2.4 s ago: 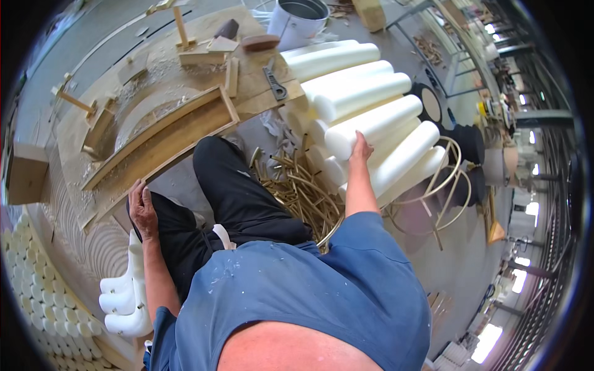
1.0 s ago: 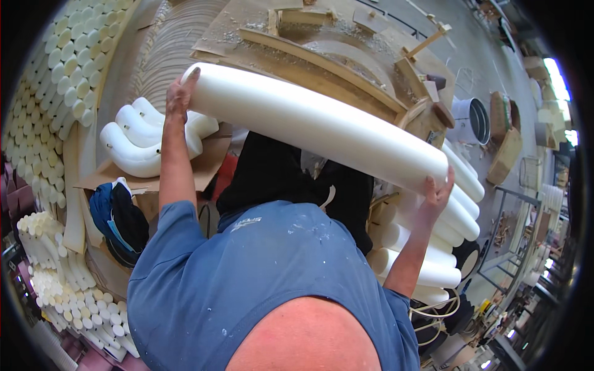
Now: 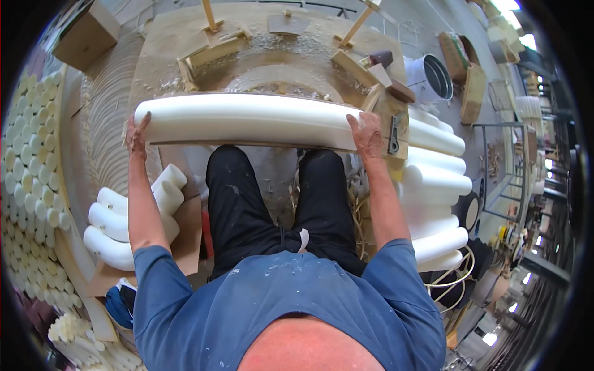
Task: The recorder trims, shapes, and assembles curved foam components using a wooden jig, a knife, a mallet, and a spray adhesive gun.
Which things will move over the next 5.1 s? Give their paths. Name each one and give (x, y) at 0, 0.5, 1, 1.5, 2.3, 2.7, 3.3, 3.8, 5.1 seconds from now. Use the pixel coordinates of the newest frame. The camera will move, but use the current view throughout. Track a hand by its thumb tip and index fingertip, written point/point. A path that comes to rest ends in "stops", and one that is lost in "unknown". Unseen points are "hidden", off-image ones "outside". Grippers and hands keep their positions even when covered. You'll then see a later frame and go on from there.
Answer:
white foam cylinder: (251, 118) (254, 120) (260, 118) (256, 114) (227, 120) (242, 118) (231, 129) (230, 130) (235, 124)
dark utility knife: (394, 135) (394, 135) (403, 131) (410, 128) (160, 118) (195, 98) (169, 126) (170, 127) (166, 132)
left hand: (147, 111)/(141, 110) (143, 109)/(136, 110) (142, 121)/(136, 107) (139, 126)/(153, 128) (153, 123)/(164, 122) (160, 125)/(169, 122) (157, 131)/(168, 130) stops
right hand: (348, 116)/(362, 110) (351, 106)/(353, 110) (395, 111)/(398, 107) (411, 123)/(406, 125) (192, 112)/(176, 98) (221, 98)/(206, 79) (203, 118)/(182, 108) (205, 118)/(182, 109) (190, 115)/(180, 110)

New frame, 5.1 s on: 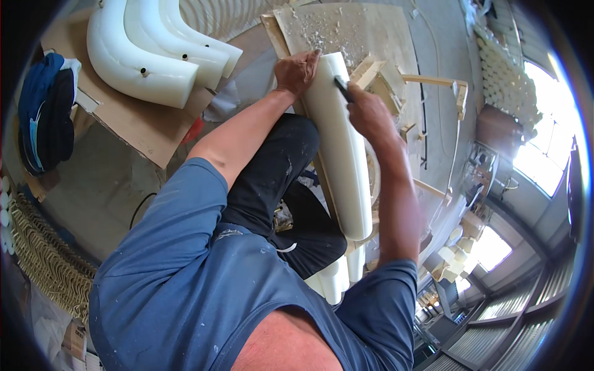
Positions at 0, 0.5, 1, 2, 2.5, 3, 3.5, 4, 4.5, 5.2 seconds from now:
white foam cylinder: (343, 144) (342, 148) (343, 150) (339, 152) (337, 149) (338, 155) (335, 149) (333, 149) (336, 154) (333, 154)
dark utility knife: (344, 91) (351, 104) (351, 118) (348, 127) (360, 148) (351, 145) (354, 160) (350, 158) (352, 171) (352, 174)
left hand: (318, 51)/(313, 61) (329, 54)/(328, 51) (335, 57)/(331, 51) (348, 76)/(341, 68) (345, 73)/(339, 63) (366, 110)/(361, 94) (354, 109)/(346, 96) (364, 116)/(352, 102) (363, 132)/(354, 119) (367, 139)/(359, 124)
right hand: (353, 104)/(349, 86) (362, 122)/(351, 93) (360, 139)/(351, 110) (359, 147)/(349, 123) (371, 170)/(362, 144) (359, 165)/(350, 142) (361, 181)/(355, 156) (358, 177)/(352, 155) (359, 191)/(354, 169) (360, 191)/(353, 170)

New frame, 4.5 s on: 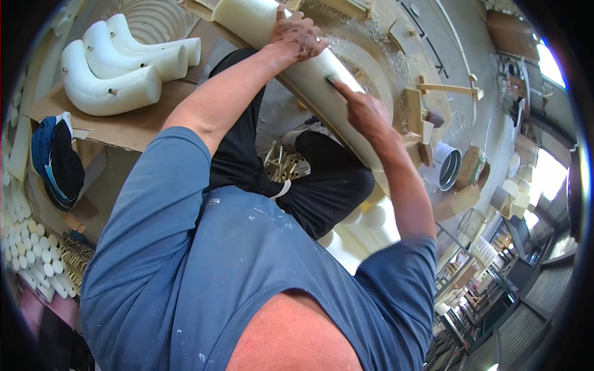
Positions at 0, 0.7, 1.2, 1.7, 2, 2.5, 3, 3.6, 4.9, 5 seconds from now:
white foam cylinder: (310, 76) (307, 77) (314, 87) (317, 87) (320, 89) (317, 86) (317, 84) (322, 88) (326, 92) (321, 89)
dark utility knife: (333, 83) (336, 88) (344, 100) (346, 108) (351, 106) (352, 117) (357, 122) (372, 132) (375, 143) (383, 141)
left hand: (323, 40)/(310, 34) (333, 45)/(319, 36) (342, 66)/(331, 56) (335, 62)/(325, 51) (358, 80)/(347, 68) (354, 83)/(343, 72) (350, 78)/(339, 66) (373, 108)/(366, 95) (354, 140)/(377, 115) (351, 129)/(375, 107)
right hand: (354, 103)/(334, 81) (357, 104)/(336, 83) (362, 122)/(346, 100) (365, 128)/(347, 106) (371, 127)/(354, 106) (372, 135)/(357, 115) (376, 143)/(361, 124) (389, 153)/(375, 133) (394, 163)/(380, 144) (401, 157)/(387, 139)

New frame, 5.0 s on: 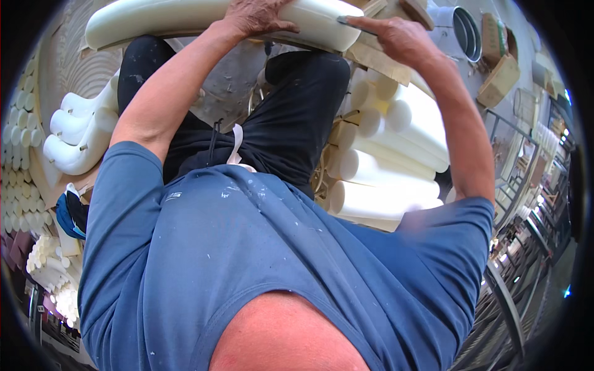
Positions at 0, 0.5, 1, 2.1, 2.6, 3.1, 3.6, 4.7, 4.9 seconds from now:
white foam cylinder: (221, 13) (231, 15) (228, 3) (225, 6) outside outside outside outside outside
dark utility knife: (351, 23) (358, 31) (391, 29) (397, 56) stops
left hand: (291, 28)/outside (305, 34)/outside (302, 27)/outside (135, 32)/outside unknown
right hand: (383, 29)/(348, 16) (386, 36)/(351, 25) (414, 44)/(390, 10) (332, 46)/(338, 2) outside outside (355, 3)/outside (342, 154)/(340, 154) (320, 151)/(322, 150)

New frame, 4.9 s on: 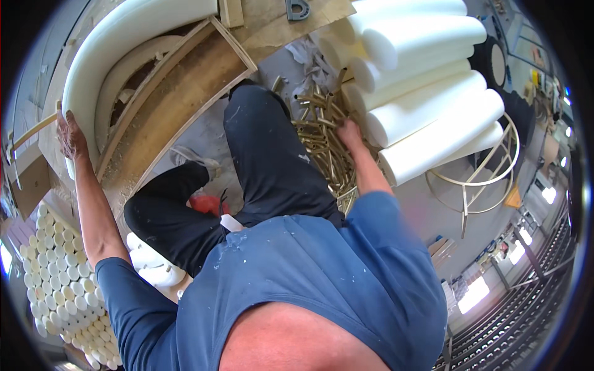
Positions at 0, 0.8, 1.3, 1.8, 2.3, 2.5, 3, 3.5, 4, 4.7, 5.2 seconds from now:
white foam cylinder: (113, 39) (90, 61) (90, 61) (90, 61) (90, 61) (90, 61) (90, 61) (97, 65) (100, 66) (91, 59) (93, 66)
curved gold metal tube with two prongs: hidden (339, 152) (443, 192) hidden (133, 215) (121, 190) (76, 77) (94, 65) (92, 45) (99, 73) (64, 91)
left hand: (69, 109)/(61, 102) (181, 147)/(160, 131) (180, 131)/(161, 120) (183, 133)/(165, 129) (93, 163)/(93, 152) (81, 170)/(80, 160) (85, 109)/(67, 103) (108, 129)/(79, 141) (106, 134)/(81, 141) (110, 128)/(86, 135) (107, 128)/(87, 132)
right hand: (340, 125)/(342, 122) (333, 155)/(336, 153) (439, 156)/(445, 145) outside (249, 285)/(232, 319) (283, 232)/(255, 173) (191, 112)/(185, 74) (172, 68)/(166, 40) (190, 30)/(177, 4) (177, 54)/(154, 35) (98, 36)/(86, 28)

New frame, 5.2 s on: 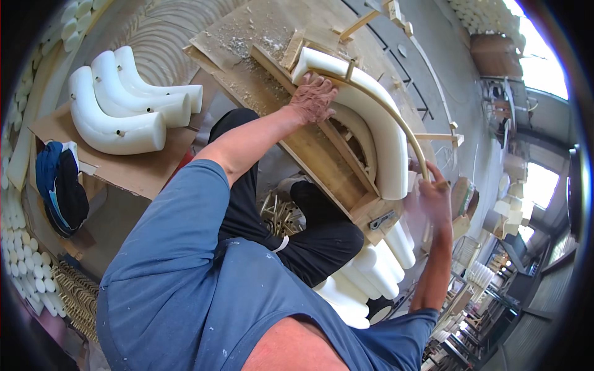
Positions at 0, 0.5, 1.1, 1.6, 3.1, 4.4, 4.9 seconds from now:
white foam cylinder: (371, 104) (372, 111) (366, 113) (362, 107) (350, 99) (359, 104) (350, 98)
curved gold metal tube with two prongs: (390, 109) (382, 101) (373, 94) (380, 101) (370, 100) (375, 98) (370, 98)
left hand: (331, 113)/(334, 90) (335, 108)/(338, 85) (350, 119)/(357, 92) (349, 111)/(353, 92) (329, 45)/(322, 30) (322, 100)/(324, 79) (385, 141)/(397, 121)
right hand: (416, 182)/(419, 164) (415, 157)/(415, 145) (426, 142)/(422, 137) (414, 140)/(414, 137) (408, 140)/(401, 141) (405, 144)/(401, 144) (404, 149)/(403, 150)

